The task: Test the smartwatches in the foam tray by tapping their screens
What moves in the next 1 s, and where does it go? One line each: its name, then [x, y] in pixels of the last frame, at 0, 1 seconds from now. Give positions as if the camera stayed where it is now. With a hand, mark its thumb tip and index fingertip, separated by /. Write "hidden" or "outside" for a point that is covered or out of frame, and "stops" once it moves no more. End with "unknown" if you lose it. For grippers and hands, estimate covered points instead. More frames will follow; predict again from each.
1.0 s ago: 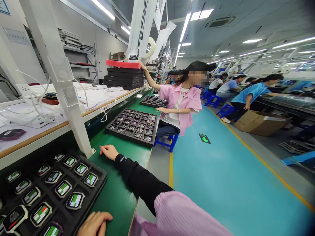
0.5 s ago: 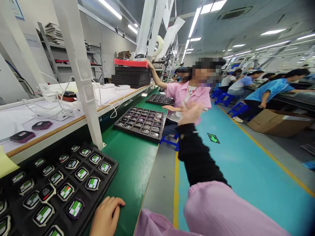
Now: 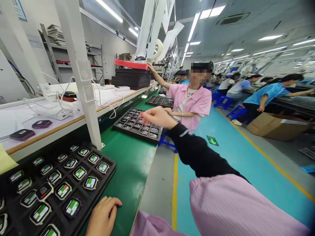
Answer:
right hand: [141, 112]/[140, 114] [130, 115]/[129, 116]

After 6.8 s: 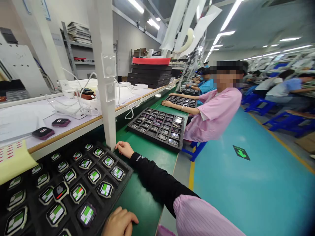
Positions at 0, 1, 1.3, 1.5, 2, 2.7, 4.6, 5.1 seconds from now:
black foam tray of smartwatches: [65, 188] [65, 188] [65, 188] [65, 188] [65, 188] [65, 188] [72, 200] [71, 216]
right hand: [115, 145]/[115, 146] [103, 175]/[95, 165] [74, 213]/[51, 197] [69, 210]/[43, 202] [62, 204]/[48, 191] [73, 152]/[71, 148] unknown

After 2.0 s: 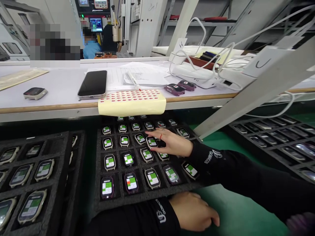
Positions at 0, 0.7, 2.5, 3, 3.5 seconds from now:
black foam tray of smartwatches: [146, 153] [146, 153] [157, 150] [170, 160] [173, 150]
left hand: [210, 219]/[215, 223] [207, 217]/[214, 222] [101, 216]/[94, 199] [97, 210]/[93, 194] [123, 178]/[131, 168]
right hand: [151, 147]/[144, 132] [161, 114]/[157, 110] unknown

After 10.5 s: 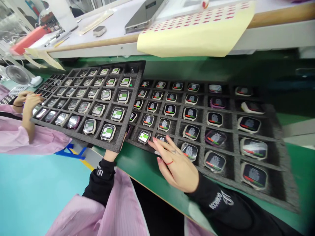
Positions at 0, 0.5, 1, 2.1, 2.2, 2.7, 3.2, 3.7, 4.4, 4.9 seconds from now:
black foam tray of smartwatches: hidden hidden hidden [103, 94] [103, 94] [115, 92] stops
right hand: [160, 157]/[156, 139] [172, 160]/[171, 141] [199, 168]/[198, 149] [247, 195]/[248, 167] [255, 196]/[256, 168] outside outside outside/[299, 158] outside/[306, 145] outside/[281, 143]

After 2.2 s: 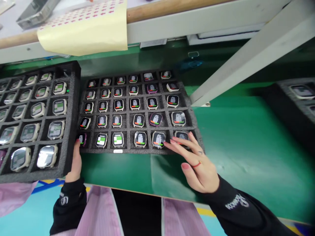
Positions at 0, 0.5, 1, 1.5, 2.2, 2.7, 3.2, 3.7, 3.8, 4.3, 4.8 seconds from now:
black foam tray of smartwatches: [26, 117] [30, 112] [11, 115] stops
silver smartwatch: [179, 118] [179, 118] [179, 118] [179, 118] [179, 118] [179, 118] [180, 110] [181, 101] [185, 96] [215, 97] [221, 99]
left hand: [79, 140]/[76, 133] [90, 145]/[82, 135] [138, 157]/[145, 145] [138, 156]/[142, 141] [148, 166]/[159, 166] [176, 147]/[185, 140] [182, 117]/[181, 108] [197, 107]/[184, 98] [208, 103]/[187, 96] [260, 90]/[219, 94] [254, 111]/[229, 94]
right hand: [180, 161]/[173, 141] [216, 158]/[201, 143] [220, 154]/[202, 142] [217, 133]/[193, 123] [207, 122]/[194, 113] [199, 102]/[187, 113] [196, 99]/[185, 109] [207, 90]/[189, 100] [208, 88]/[187, 93] [245, 98]/[217, 94] [247, 100]/[223, 100]

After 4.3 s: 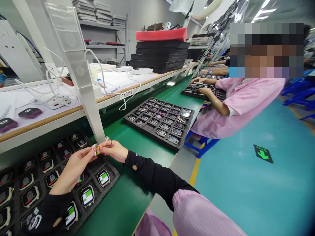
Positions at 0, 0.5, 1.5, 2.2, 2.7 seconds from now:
silver smartwatch: [97, 150] [98, 151] [95, 161] [97, 165] [93, 169]
left hand: [98, 147]/[99, 147] [104, 154]/[100, 146] [99, 165]/[98, 156] [101, 169]/[98, 162] [81, 204]/[83, 191]
right hand: [100, 149]/[98, 147] [100, 151]/[100, 150] [98, 164]/[93, 154] [100, 158]/[96, 150] [98, 163]/[92, 158]

